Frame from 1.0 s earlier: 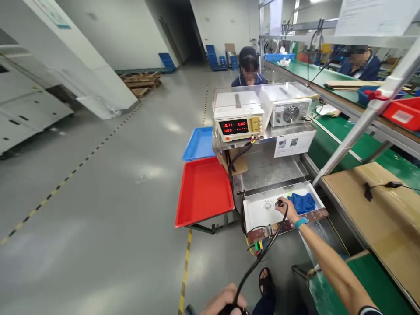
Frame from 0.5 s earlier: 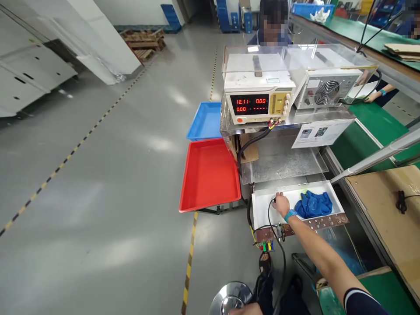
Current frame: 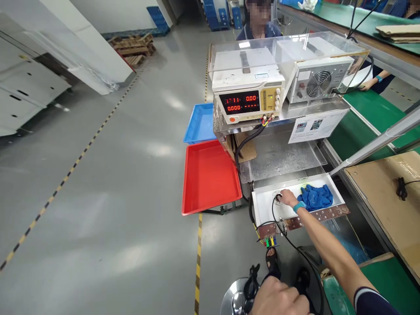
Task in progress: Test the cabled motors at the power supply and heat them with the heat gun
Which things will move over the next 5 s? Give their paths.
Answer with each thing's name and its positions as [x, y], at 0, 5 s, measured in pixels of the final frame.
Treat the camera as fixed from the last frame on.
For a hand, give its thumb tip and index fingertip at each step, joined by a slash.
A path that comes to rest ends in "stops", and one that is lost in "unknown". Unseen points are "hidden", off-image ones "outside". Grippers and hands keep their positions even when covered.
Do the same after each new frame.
small motor with black cable: [289, 241] outside
small motor with black cable: [404, 186] outside
right hand: [278, 200]/[278, 200] outside

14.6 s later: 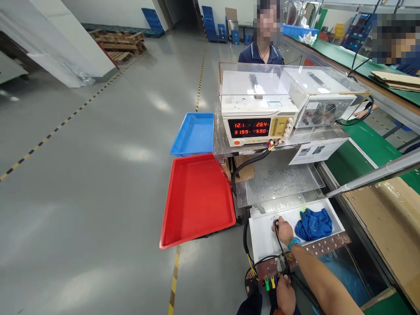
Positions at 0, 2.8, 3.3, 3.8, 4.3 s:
small motor with black cable: [283, 251] [301, 237] [409, 279] outside outside
right hand: [276, 226]/[278, 223] [335, 227]/[338, 228] unknown

